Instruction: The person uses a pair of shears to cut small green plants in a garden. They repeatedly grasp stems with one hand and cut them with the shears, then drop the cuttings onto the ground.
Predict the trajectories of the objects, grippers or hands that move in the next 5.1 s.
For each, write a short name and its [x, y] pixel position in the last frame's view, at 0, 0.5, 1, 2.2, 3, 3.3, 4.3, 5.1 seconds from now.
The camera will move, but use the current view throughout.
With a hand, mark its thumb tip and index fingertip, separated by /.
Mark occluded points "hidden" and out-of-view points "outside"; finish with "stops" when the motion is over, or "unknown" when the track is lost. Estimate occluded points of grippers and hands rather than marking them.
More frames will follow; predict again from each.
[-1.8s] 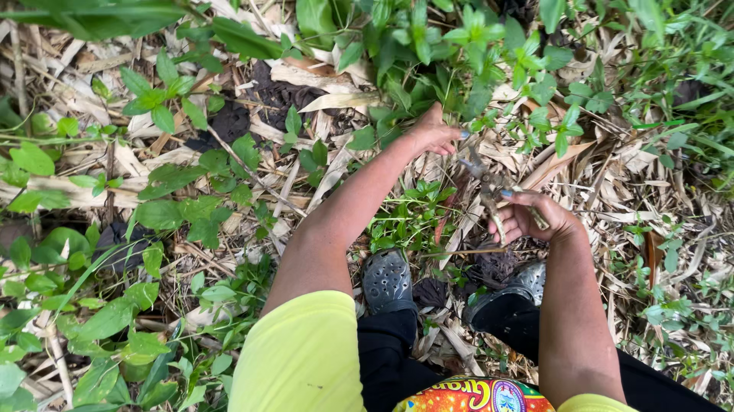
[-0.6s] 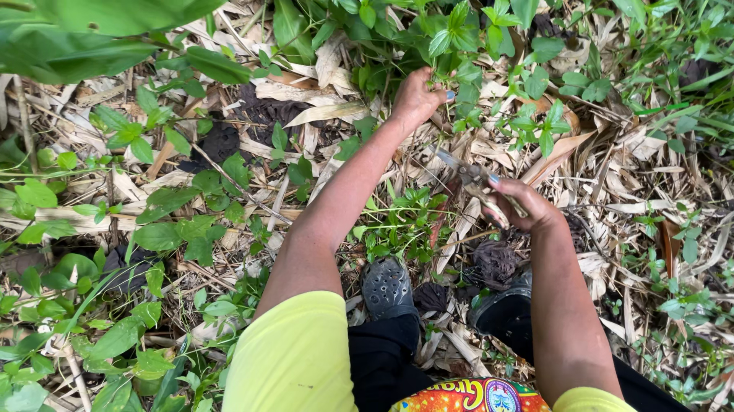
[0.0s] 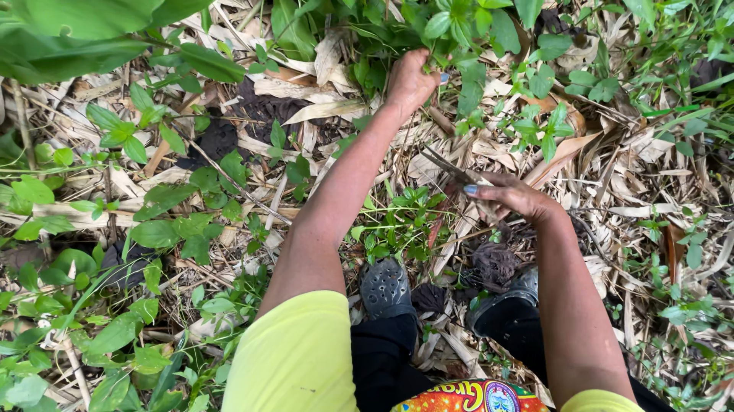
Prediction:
pruning shears: [461, 176] [465, 165] [471, 157] [533, 147] [546, 150] [551, 152] [511, 143] [504, 137]
bunch of small-leaved green weeds: [452, 25] [440, 23] [441, 22] [444, 27] [467, 58] [436, 79] [421, 73] [410, 69]
left hand: [443, 79]/[446, 62] [436, 76]/[439, 55] [448, 62]/[449, 42] [435, 60]/[436, 25] [542, 106]/[553, 107] [482, 135]/[494, 113] [438, 93]/[447, 83] [433, 103]/[433, 88]
right hand: [478, 190]/[472, 176] [465, 191]/[474, 158] [468, 183]/[482, 161] [525, 172]/[535, 138] [544, 173]/[544, 127] [561, 162]/[543, 143] [520, 157]/[505, 160] [519, 146]/[512, 160]

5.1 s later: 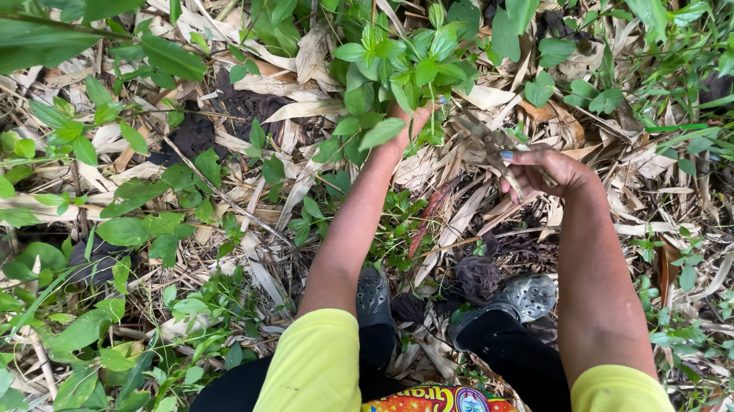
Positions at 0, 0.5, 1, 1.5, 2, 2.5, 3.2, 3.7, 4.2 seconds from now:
pruning shears: [495, 145] [482, 141] [509, 137] [491, 142] [492, 123] [464, 142] [448, 117] [457, 116] [441, 99]
bunch of small-leaved green weeds: [404, 66] [403, 55] [427, 66] [432, 64] [404, 65] [395, 46] [366, 23] [350, 18] [354, 30]
left hand: [426, 104]/[426, 88] [439, 87]/[432, 72] [482, 90]/[488, 72] [469, 95]/[460, 90] [430, 83]/[405, 65] [417, 60]/[390, 50] [393, 63]/[368, 60] [389, 61]/[363, 64] [391, 73]/[371, 66]
right hand: [510, 156]/[502, 171] [488, 149]/[487, 159] [521, 142]/[506, 153] [503, 145]/[489, 159] [496, 135]/[485, 148] [474, 154]/[463, 160] [450, 126]/[438, 130] [473, 127]/[463, 135] [446, 107]/[445, 117]

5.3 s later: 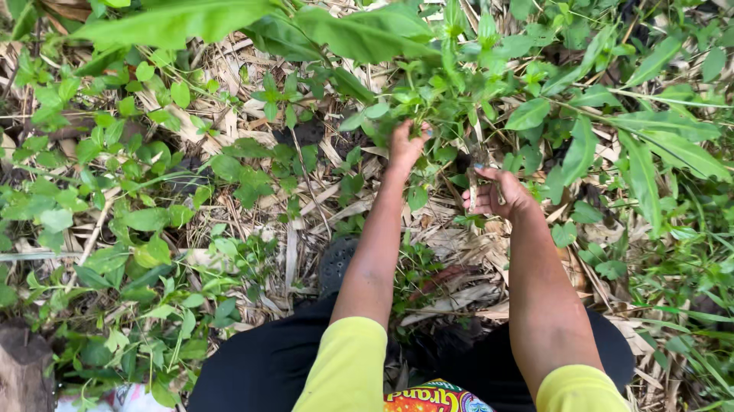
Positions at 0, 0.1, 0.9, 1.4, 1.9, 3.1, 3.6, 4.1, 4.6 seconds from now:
pruning shears: [479, 160] [475, 155] [475, 159] [474, 168] [461, 151] [461, 146] [467, 151] [451, 160] [464, 142]
bunch of small-leaved green weeds: [422, 101] [430, 92] [471, 95] [429, 104] [404, 99] [402, 125] [387, 126] [382, 135] [378, 134]
left hand: [428, 133]/[424, 122] [430, 131]/[425, 117] [465, 118]/[460, 111] [435, 110]/[413, 106] [415, 110]/[385, 106] [419, 132]/[411, 129] [416, 134]/[411, 130] [408, 147]/[406, 142] [406, 148]/[406, 142]
right hand: [478, 166]/[471, 173] [475, 164]/[469, 171] [478, 165]/[465, 171] [478, 178]/[468, 183] [461, 163]/[455, 166] [461, 154]/[452, 158] [468, 161]/[462, 162] [451, 167]/[448, 174] [463, 158]/[459, 160]

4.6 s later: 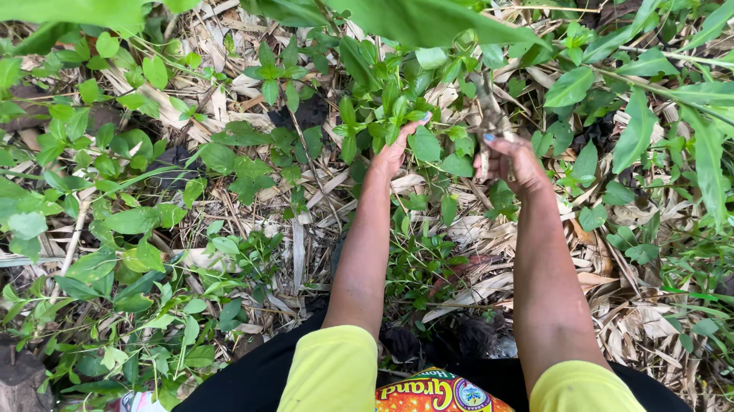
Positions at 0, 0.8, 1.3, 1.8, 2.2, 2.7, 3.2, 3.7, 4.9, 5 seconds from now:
pruning shears: [491, 121] [484, 108] [499, 99] [486, 111] [475, 105] [427, 115] [388, 94] [386, 87] [372, 83] [371, 82]
bunch of small-leaved green weeds: [388, 112] [370, 113] [433, 87] [447, 103] [432, 134] hidden hidden hidden hidden hidden
tall stalk with long leaves: [321, 14] [321, 14] [321, 14] [321, 14] [321, 14] [321, 14] [321, 14] [321, 14] outside outside
left hand: [419, 127]/[417, 119] [393, 139]/[388, 138] [412, 137]/[399, 121] [444, 153]/[426, 115] [404, 74]/[402, 54] [409, 43]/[411, 33] [371, 14]/[373, 11] [366, 25]/[366, 16] [379, 47]/[372, 51] [373, 44]/[370, 44]
right hand: [489, 140]/[483, 142] [482, 123]/[476, 125] [504, 115]/[486, 119] [492, 128]/[479, 134] [489, 125]/[477, 134] [437, 124]/[433, 144] [394, 87]/[384, 104] [383, 84]/[380, 94] [380, 90]/[376, 109] [379, 87]/[372, 107]

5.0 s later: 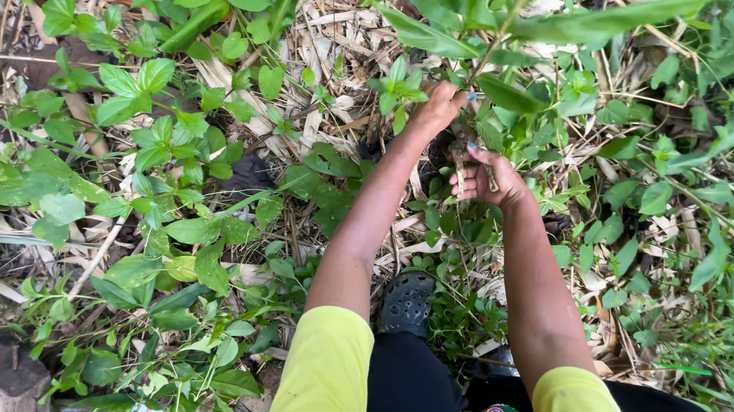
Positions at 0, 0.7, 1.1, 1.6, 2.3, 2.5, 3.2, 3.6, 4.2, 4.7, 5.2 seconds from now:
pruning shears: [463, 137] [457, 149] [466, 129] [474, 116] [471, 125] [466, 144] [472, 152] [474, 157] [464, 179] [447, 174] [427, 165]
tall stalk with long leaves: [495, 40] [482, 36] [443, 29] [462, 36] [452, 45] [445, 59] [383, 67] [405, 84] [434, 62] [436, 31] [407, 26]
left hand: [467, 96]/[461, 93] [462, 90]/[462, 87] [432, 74]/[437, 63] [456, 70]/[459, 55] [451, 100]/[448, 96] [445, 122]/[443, 114] [407, 123]/[406, 114] [428, 149]/[422, 140] [402, 115]/[395, 107] [424, 78]/[429, 66] [406, 63]/[410, 56]
right hand: [472, 146]/[456, 159] [462, 153]/[454, 157] [472, 145]/[459, 153] [475, 122]/[466, 136] [462, 125]/[460, 131] [472, 150]/[462, 156] [477, 164]/[472, 171] [467, 155]/[466, 162] [465, 178]/[457, 190] [451, 174]/[441, 183] [441, 168]/[431, 183]

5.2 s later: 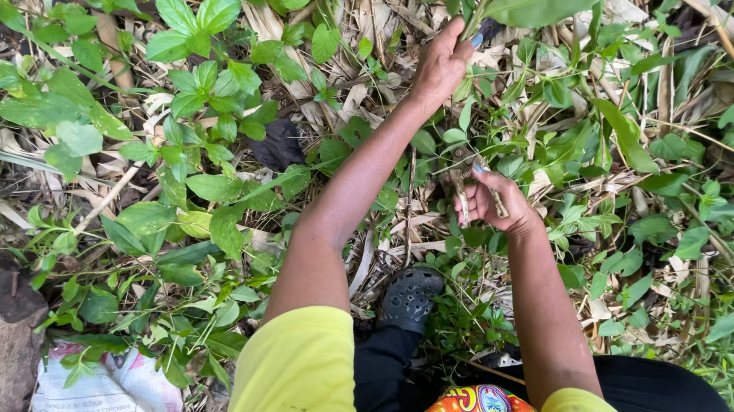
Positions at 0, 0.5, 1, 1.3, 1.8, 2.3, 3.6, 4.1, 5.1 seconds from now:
pruning shears: [464, 164] [509, 153] [491, 150] [464, 127] [458, 132] [424, 118] [388, 103] [390, 106] [396, 135]
tall stalk with long leaves: [487, 9] [487, 17] [499, 26] [487, 25] [477, 19] [342, 12] outside outside [347, 21]
left hand: [466, 49]/[472, 42] [463, 57]/[464, 54] [445, 79]/[451, 71] [450, 73]/[452, 68] [439, 71]/[441, 60] [345, 50]/[337, 55] [366, 48]/[363, 29] [360, 37]/[349, 16] [354, 39]/[360, 48]
right hand: [479, 170]/[465, 183] [523, 162]/[500, 152] [502, 159]/[484, 157] [474, 125]/[454, 139] [474, 136]/[452, 146] [440, 123]/[418, 137] [401, 100]/[389, 119] [404, 100]/[394, 116] [411, 144]/[411, 154]

